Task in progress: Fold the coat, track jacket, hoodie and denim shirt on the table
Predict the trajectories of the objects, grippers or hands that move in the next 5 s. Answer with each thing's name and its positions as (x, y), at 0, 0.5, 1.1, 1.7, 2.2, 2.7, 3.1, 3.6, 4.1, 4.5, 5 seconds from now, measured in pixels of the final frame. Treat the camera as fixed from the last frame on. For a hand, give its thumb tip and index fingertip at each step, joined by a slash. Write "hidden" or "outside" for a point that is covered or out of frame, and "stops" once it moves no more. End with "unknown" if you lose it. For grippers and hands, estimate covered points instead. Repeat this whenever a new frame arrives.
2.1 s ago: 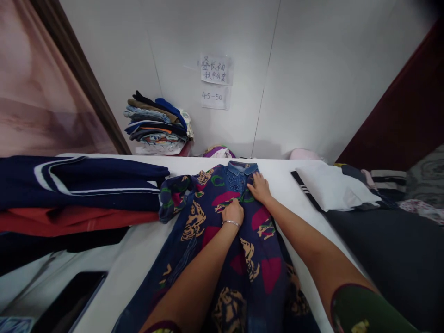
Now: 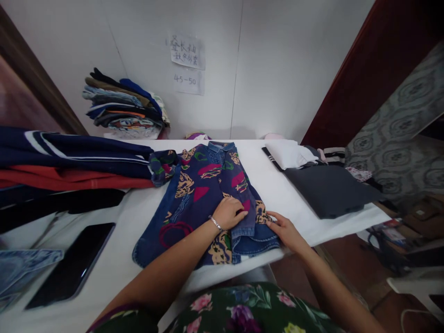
patterned blue denim shirt: (212, 196) (211, 196) (212, 196) (206, 202) (205, 202) (204, 204) (202, 203) (203, 204) (203, 200) (208, 199) (209, 200)
left hand: (246, 210)/(245, 210) (250, 216)/(247, 213) (233, 218)/(232, 212) (202, 190)/(206, 181) (203, 188)/(206, 180) (199, 184)/(201, 177) (195, 181)/(197, 174) (210, 190)/(210, 182) (244, 226)/(242, 220) (245, 212)/(245, 207) (244, 219)/(244, 208)
right hand: (265, 222)/(262, 214) (268, 233)/(266, 220) (259, 239)/(253, 224) (234, 228)/(238, 223) (241, 219)/(243, 218) (248, 211)/(246, 211) (231, 222)/(226, 218) (240, 218)/(234, 209) (248, 225)/(242, 215) (243, 200)/(239, 190) (248, 192)/(246, 186)

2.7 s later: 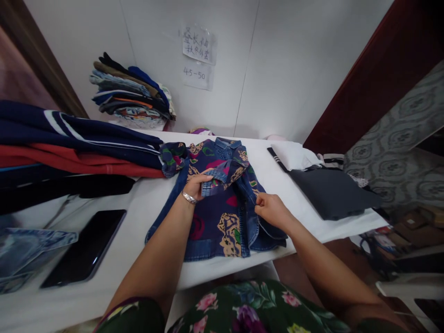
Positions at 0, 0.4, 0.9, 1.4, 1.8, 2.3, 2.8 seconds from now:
left hand: (213, 177)/(215, 170) (210, 174)/(211, 167) (225, 183)/(224, 176) (254, 221)/(253, 215) (255, 208)/(254, 204) (252, 215)/(251, 205) (274, 225)/(257, 216)
right hand: (258, 207)/(256, 208) (240, 217)/(234, 213) (249, 213)/(244, 205) (256, 221)/(250, 211) (252, 197)/(248, 187) (255, 189)/(253, 184) (268, 215)/(261, 208)

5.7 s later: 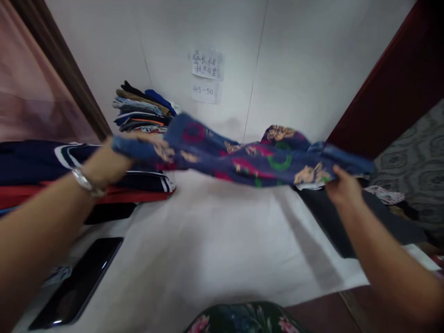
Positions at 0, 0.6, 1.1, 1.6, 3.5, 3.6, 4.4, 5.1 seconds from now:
patterned blue denim shirt: (232, 160) (226, 218) (228, 222) (229, 222) (227, 220) (226, 220) (232, 229) (238, 230)
right hand: (331, 168)/(333, 165) (306, 234)/(309, 226) unknown

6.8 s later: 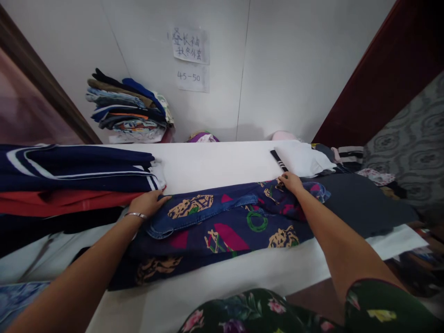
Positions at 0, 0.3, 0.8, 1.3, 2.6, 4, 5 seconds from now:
patterned blue denim shirt: (228, 223) (228, 223) (229, 226) (228, 225) (235, 221) (224, 228) (212, 233)
left hand: (170, 196)/(164, 199) (184, 219)/(184, 212) (163, 226)/(181, 216) (160, 236)/(175, 221) (186, 212)/(176, 203) (180, 209)/(177, 205) (199, 218)/(210, 208)
right hand: (280, 176)/(280, 177) (270, 200)/(266, 193) (290, 209)/(277, 204) (279, 224)/(273, 217) (260, 201)/(259, 192) (365, 214)/(353, 195) (218, 202)/(214, 201)

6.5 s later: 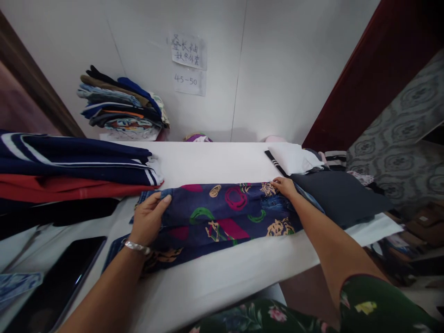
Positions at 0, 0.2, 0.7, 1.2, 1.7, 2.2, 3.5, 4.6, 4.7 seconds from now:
left hand: (172, 196)/(173, 194) (177, 197)/(175, 185) (173, 212)/(168, 205) (200, 218)/(195, 203) (201, 218)/(195, 203) (193, 212)/(189, 203) (157, 208)/(144, 203) (196, 215)/(191, 201) (195, 215)/(191, 201)
right hand: (271, 182)/(272, 182) (271, 182)/(271, 182) (271, 181)/(270, 178) (262, 187)/(264, 181) (252, 186)/(254, 179) (231, 205)/(232, 194) (206, 223)/(203, 205) (262, 224)/(260, 208) (266, 219)/(265, 204)

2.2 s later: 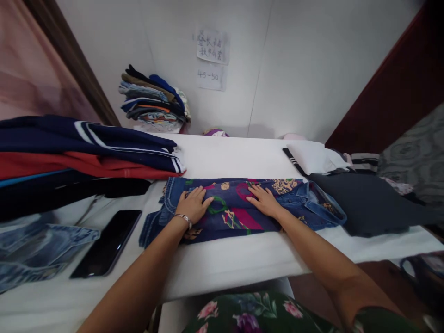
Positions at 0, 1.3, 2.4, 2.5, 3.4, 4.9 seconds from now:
left hand: (211, 199)/(208, 191) (180, 192)/(170, 186) (213, 202)/(209, 189) stops
right hand: (246, 197)/(247, 187) (222, 210)/(220, 194) (275, 219)/(274, 203) (280, 214)/(279, 200) (275, 185)/(280, 180) (323, 199)/(322, 191)

